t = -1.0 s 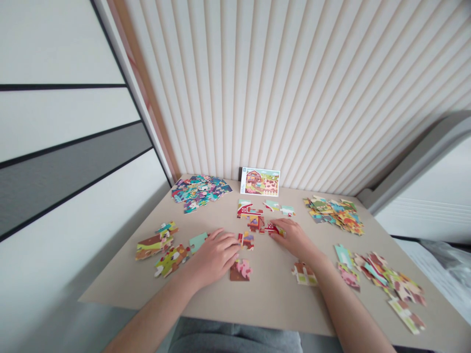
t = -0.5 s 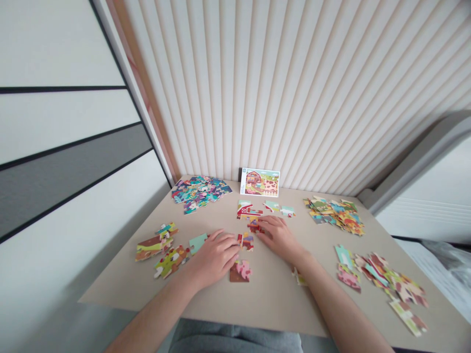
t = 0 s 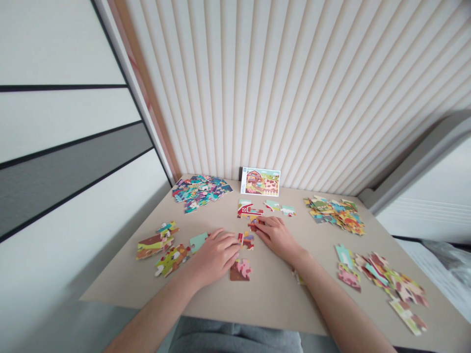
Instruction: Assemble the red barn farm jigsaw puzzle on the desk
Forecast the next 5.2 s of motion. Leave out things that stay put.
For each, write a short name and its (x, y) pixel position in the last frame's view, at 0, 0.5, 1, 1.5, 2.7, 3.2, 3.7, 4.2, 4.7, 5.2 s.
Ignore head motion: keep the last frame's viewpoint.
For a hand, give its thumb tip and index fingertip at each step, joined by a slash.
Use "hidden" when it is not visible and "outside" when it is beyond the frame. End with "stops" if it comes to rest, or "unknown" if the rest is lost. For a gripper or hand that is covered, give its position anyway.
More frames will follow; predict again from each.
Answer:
barn door left puzzle piece: (247, 241) (247, 241) (247, 241) (247, 241) (247, 223) (248, 223) (247, 221) (247, 222) (251, 224) (251, 224)
left hand: (238, 254)/(245, 252) (238, 254)/(244, 252) (237, 254)/(245, 252) (238, 252)/(246, 249) (243, 228)/(247, 217) (243, 231)/(247, 220) (240, 228)/(246, 219) stops
right hand: (258, 231)/(252, 225) (258, 232)/(252, 224) (258, 231)/(252, 225) (259, 231)/(253, 224) (268, 233)/(261, 221) (263, 237)/(256, 228) (252, 241)/(247, 230) (256, 238)/(250, 227) (275, 221)/(270, 212) (292, 215)/(287, 208)

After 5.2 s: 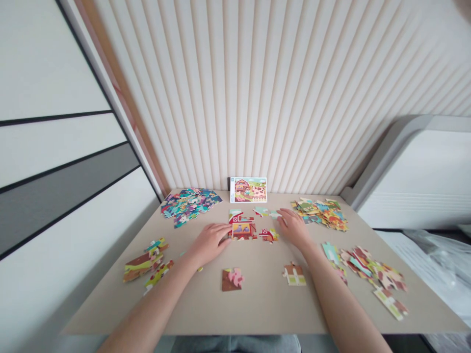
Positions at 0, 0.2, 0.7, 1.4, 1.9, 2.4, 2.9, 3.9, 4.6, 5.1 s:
barn roof peak puzzle piece: hidden hidden hidden hidden hidden hidden hidden (360, 260) (354, 262) (304, 244)
left hand: (230, 239)/(236, 229) (228, 239)/(235, 230) (228, 239)/(235, 230) (250, 224)/(254, 224) (251, 218)/(259, 215) (250, 219)/(258, 216) (238, 233)/(251, 229) (217, 292)/(226, 272) stops
right hand: (280, 219)/(276, 213) (289, 218)/(285, 212) (279, 220)/(276, 214) (281, 220)/(277, 210) (280, 219)/(278, 210) (286, 217)/(281, 211) (289, 217)/(282, 211) (307, 275)/(291, 263) (349, 265)/(348, 250) (303, 233)/(310, 246)

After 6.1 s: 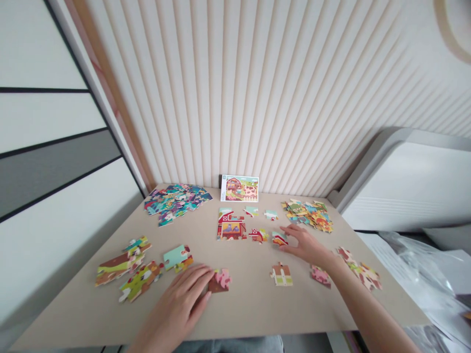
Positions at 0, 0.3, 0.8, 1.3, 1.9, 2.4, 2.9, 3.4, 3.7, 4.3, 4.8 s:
barn roof peak puzzle piece: (279, 237) (254, 217) (237, 214) stops
left hand: (206, 292)/(216, 273) (219, 246)/(227, 240) (226, 219)/(231, 216) (226, 221)/(233, 214) stops
right hand: (281, 247)/(277, 229) (254, 224)/(254, 212) (237, 217)/(237, 207) (241, 213)/(238, 209) (238, 215)/(238, 209) (239, 214)/(237, 209) (244, 210)/(243, 203) (251, 215)/(249, 209) (252, 216)/(248, 208) (250, 218)/(245, 213) (248, 216)/(241, 213)

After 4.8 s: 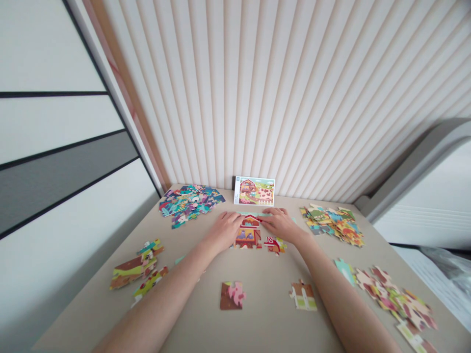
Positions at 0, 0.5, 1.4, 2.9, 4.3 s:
left hand: (239, 227)/(247, 218) (236, 225)/(244, 217) (236, 224)/(245, 221) (216, 296)/(226, 284) (216, 297)/(226, 286)
right hand: (263, 222)/(256, 218) (261, 221)/(257, 217) (307, 273)/(296, 265) (316, 302)/(307, 289) (306, 282)/(298, 271)

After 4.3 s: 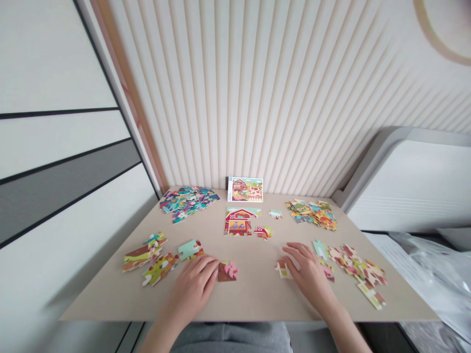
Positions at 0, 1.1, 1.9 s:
barn window and grass puzzle piece: (263, 231) (257, 220) (254, 219)
right hand: (287, 257)/(281, 250) (258, 225)/(252, 218) (268, 231)/(262, 226)

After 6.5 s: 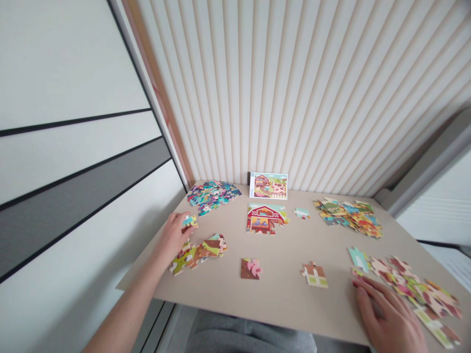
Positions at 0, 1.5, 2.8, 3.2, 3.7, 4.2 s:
teal and yellow puzzle piece: (189, 223) (287, 238) stops
brown and lime puzzle piece: (213, 246) (213, 246) (199, 236) (195, 239) (194, 234) (192, 229)
left hand: (193, 224)/(191, 213) (246, 263)/(253, 251) (203, 240)/(203, 226) (201, 241)/(201, 228) (217, 254)/(224, 236) (204, 244)/(213, 234)
right hand: (360, 297)/(356, 283) (290, 253)/(288, 231) (294, 256)/(289, 239) stops

